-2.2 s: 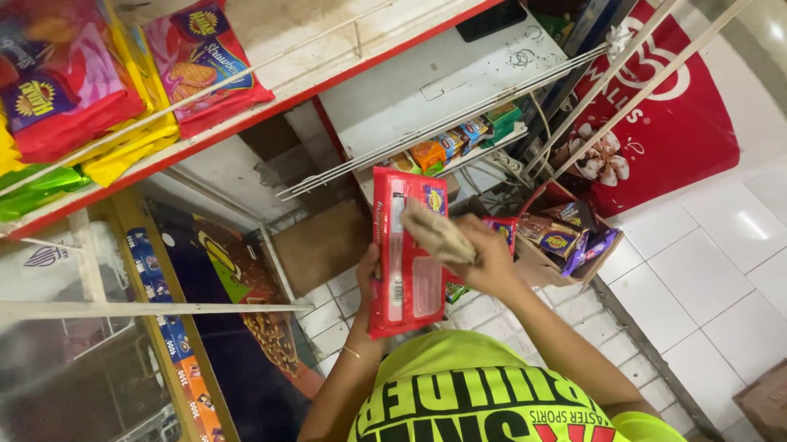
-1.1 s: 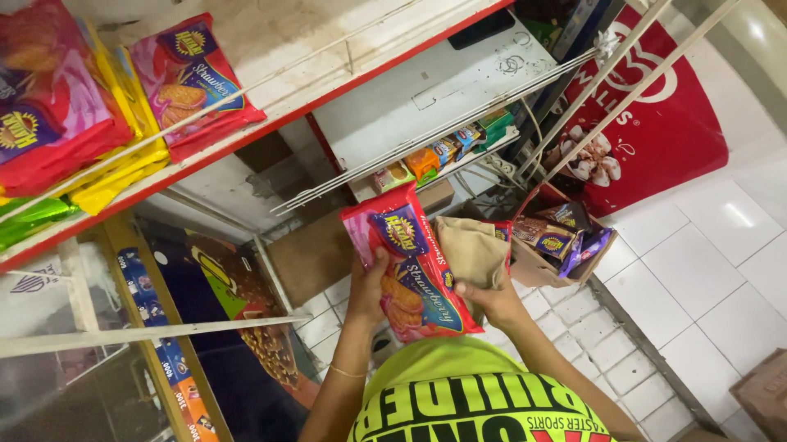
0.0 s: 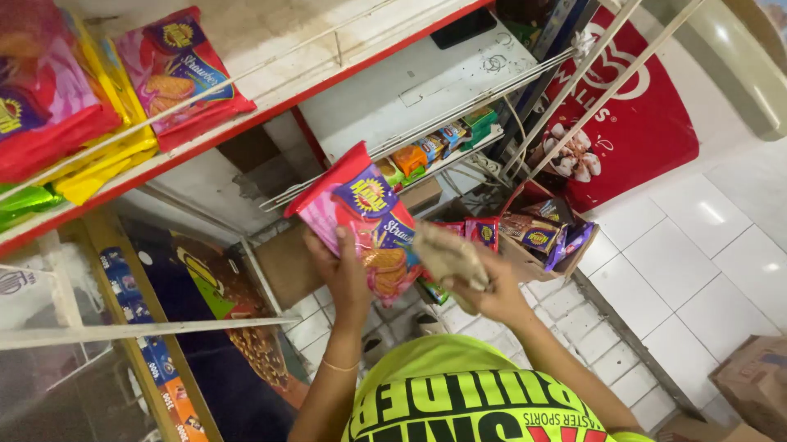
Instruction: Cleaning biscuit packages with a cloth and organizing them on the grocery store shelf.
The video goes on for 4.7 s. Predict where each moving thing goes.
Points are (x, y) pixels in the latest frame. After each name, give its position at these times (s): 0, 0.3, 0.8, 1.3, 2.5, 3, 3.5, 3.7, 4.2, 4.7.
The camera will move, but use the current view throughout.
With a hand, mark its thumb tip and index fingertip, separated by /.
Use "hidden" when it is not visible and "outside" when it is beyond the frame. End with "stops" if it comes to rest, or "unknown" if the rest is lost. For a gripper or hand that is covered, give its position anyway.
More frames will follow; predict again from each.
beige cleaning cloth: (450, 257) (408, 285) (464, 255) (465, 260) (379, 219) (354, 199) (309, 228) (289, 221) (263, 200) (258, 184)
pink Hatari strawberry biscuit pack: (363, 223) (360, 212) (365, 219) (339, 212) (269, 166) (229, 141) (205, 118) (198, 111) (178, 93) (169, 68)
left hand: (351, 222)/(327, 214) (340, 217)/(309, 214) (325, 218)/(314, 221) (318, 228)/(285, 206) (240, 184)/(226, 158) (261, 235)/(217, 218) (209, 201)/(196, 209) (207, 193)/(197, 202) (222, 202)/(202, 180) (215, 184)/(181, 146)
right hand: (446, 283)/(447, 263) (423, 305)/(411, 273) (447, 274)/(447, 257) (468, 241)/(478, 227) (385, 230)/(373, 212) (363, 215)/(352, 192) (294, 233)/(294, 194) (284, 229)/(288, 209) (267, 204)/(272, 199) (260, 191)/(269, 179)

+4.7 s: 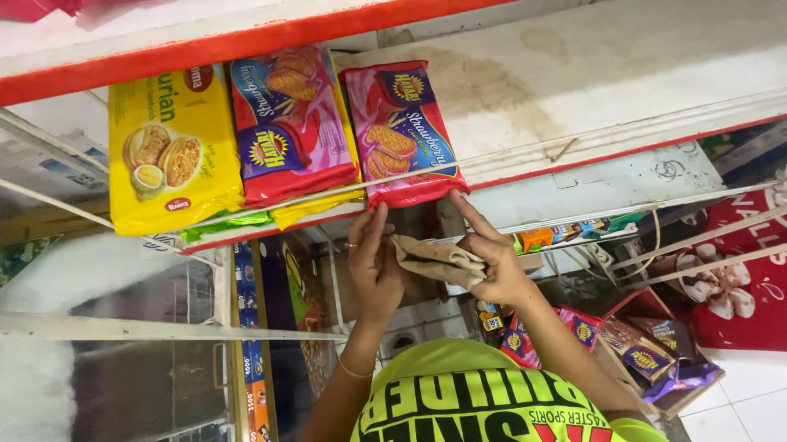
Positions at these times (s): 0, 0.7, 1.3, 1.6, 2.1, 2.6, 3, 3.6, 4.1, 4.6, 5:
beige cleaning cloth: (439, 260) (434, 247) (432, 243) (431, 241) (435, 238) (445, 229) (446, 228) (468, 236) (456, 229) (450, 223) (450, 222)
pink Hatari strawberry biscuit pack: (403, 134) (403, 125) (402, 124) (402, 125) (403, 124) (410, 121) (409, 123) (418, 127) (416, 127) stops
left hand: (392, 240)/(385, 205) (388, 228)/(384, 190) (390, 235)/(387, 196) (391, 231)/(388, 195) (390, 233)/(381, 199) (383, 215)/(375, 201) (383, 203)/(384, 203) (388, 209)/(388, 209) (389, 210)/(391, 212) (385, 210)/(385, 208) (388, 200)/(377, 191)
right hand: (438, 267)/(452, 260) (438, 255)/(449, 246) (437, 255)/(448, 244) (432, 255)/(445, 241) (432, 254)/(448, 244) (445, 241)/(452, 205) (445, 241)/(453, 205) (465, 249)/(475, 210) (452, 241)/(466, 193) (448, 235)/(466, 183) (444, 234)/(464, 181)

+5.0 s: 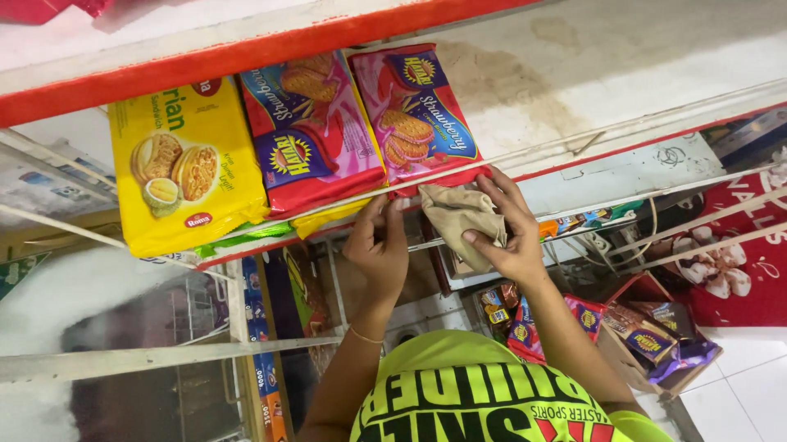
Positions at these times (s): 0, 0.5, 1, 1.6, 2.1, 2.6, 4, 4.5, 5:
beige cleaning cloth: (464, 221) (459, 221) (479, 271) (578, 372) (560, 376) (550, 354) (690, 402) (691, 419) (733, 397)
pink Hatari strawberry biscuit pack: (416, 118) (415, 116) (430, 149) stops
pink Hatari strawberry biscuit pack: (528, 329) (528, 329) (528, 329) (528, 329) (528, 329) (528, 327) (608, 336) (626, 363) (607, 381)
left hand: (399, 202)/(388, 193) (390, 206)/(389, 195) (448, 253)/(448, 244) (561, 354)/(549, 347) (529, 348)/(524, 355) (517, 339)/(506, 341) (647, 384)/(608, 321) (644, 422)/(623, 341) (647, 439)/(613, 365)
right hand: (458, 234)/(477, 179) (456, 234)/(476, 178) (482, 289)/(490, 265) (571, 381)/(576, 367) (559, 371)/(559, 365) (550, 347)/(556, 344) (689, 404)/(704, 384) (688, 431)/(714, 418) (728, 409)/(746, 395)

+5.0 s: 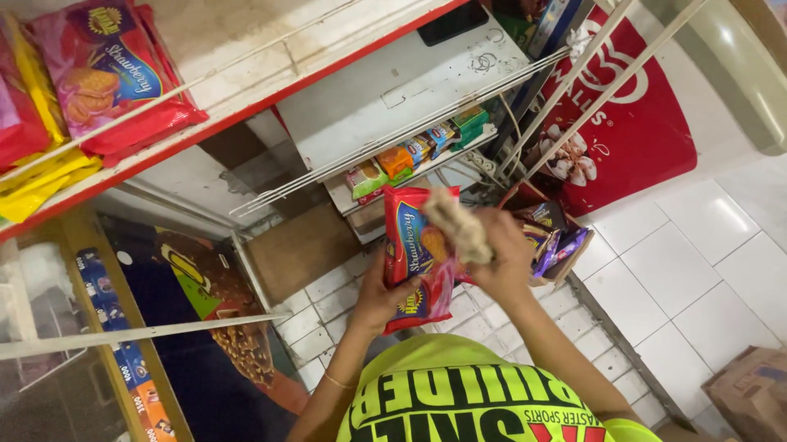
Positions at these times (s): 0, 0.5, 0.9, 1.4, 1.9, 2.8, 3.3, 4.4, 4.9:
beige cleaning cloth: (457, 226) (423, 218) (388, 302) (364, 250) (346, 237) (434, 255) (395, 213) (308, 227) (330, 299)
pink Hatari strawberry biscuit pack: (421, 258) (365, 251) (296, 242) (338, 249) (302, 297) (343, 243) (360, 228) (314, 256) (250, 224)
left hand: (425, 286)/(397, 237) (332, 272)/(329, 245) (256, 271)/(257, 248) (257, 284)/(260, 239) (256, 301)/(258, 299) (302, 236)/(292, 208) (337, 237)/(314, 199) (286, 288)/(282, 256) (219, 273)/(209, 243)
right hand: (458, 237)/(463, 220) (411, 240)/(416, 221) (388, 305)/(376, 285) (325, 270)/(340, 239) (327, 251)/(342, 233) (424, 264)/(428, 241) (365, 244)/(370, 225) (330, 242)/(321, 229) (339, 307)/(325, 303)

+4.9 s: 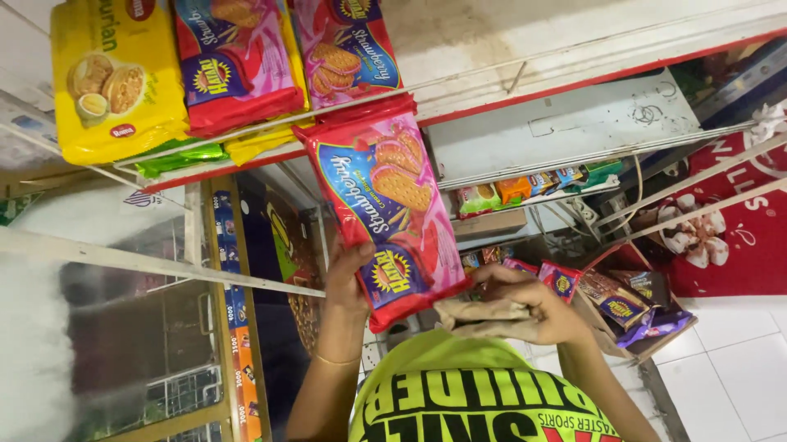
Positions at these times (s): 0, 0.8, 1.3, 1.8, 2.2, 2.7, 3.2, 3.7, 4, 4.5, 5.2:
beige cleaning cloth: (486, 319) (476, 243) (470, 230) (438, 235) (472, 253) (474, 236) (425, 225) (426, 198) (420, 191) (442, 165) (424, 171)
pink Hatari strawberry biscuit pack: (385, 211) (385, 138) (370, 128) (367, 119) (368, 122) (387, 108) (379, 55) (374, 38) (374, 36) (377, 42) (378, 42)
left hand: (368, 254)/(363, 222) (323, 123)/(361, 116) (357, 232)/(328, 194) (366, 205)/(344, 197) (376, 209)/(352, 200) (374, 197)/(355, 191) (361, 143)/(356, 140) (361, 129)/(357, 119) (353, 125)/(352, 107) stops
right hand: (493, 330)/(480, 320) (464, 263)/(460, 243) (463, 253)/(461, 235) (424, 230)/(420, 222) (456, 262)/(468, 247) (449, 246)/(472, 197) (426, 234)/(437, 215) (429, 213)/(446, 194) (423, 205)/(441, 187) (429, 185)/(440, 165) (419, 181)/(432, 162)

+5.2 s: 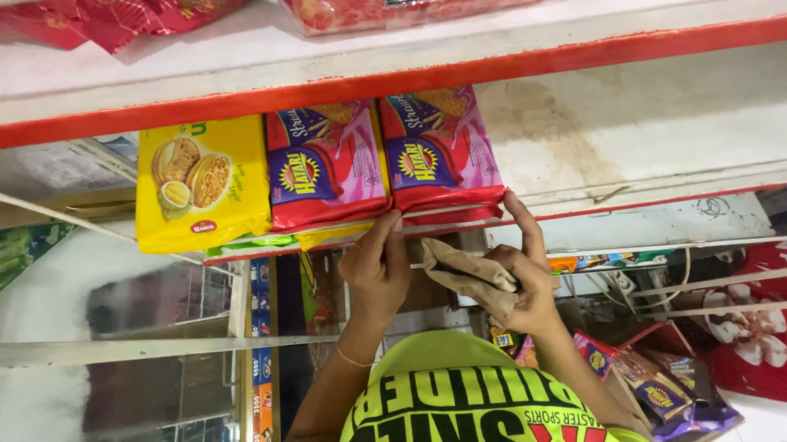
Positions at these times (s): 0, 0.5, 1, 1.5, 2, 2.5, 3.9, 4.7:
beige cleaning cloth: (470, 276) (462, 271) (451, 274) (451, 283) (466, 277) (471, 270) (411, 316) (370, 285)
left hand: (394, 224)/(399, 211) (393, 226)/(398, 214) (391, 236)/(396, 224) (386, 237)/(388, 226) (396, 245)/(396, 234) (400, 238)/(402, 234) (301, 251)/(282, 239) (293, 239)/(290, 233)
right hand: (463, 286)/(480, 267) (461, 278)/(477, 271) (460, 290)/(467, 278) (448, 297)/(463, 283) (457, 287)/(477, 246) (461, 279)/(478, 235) (412, 324)/(407, 288) (374, 299)/(371, 261)

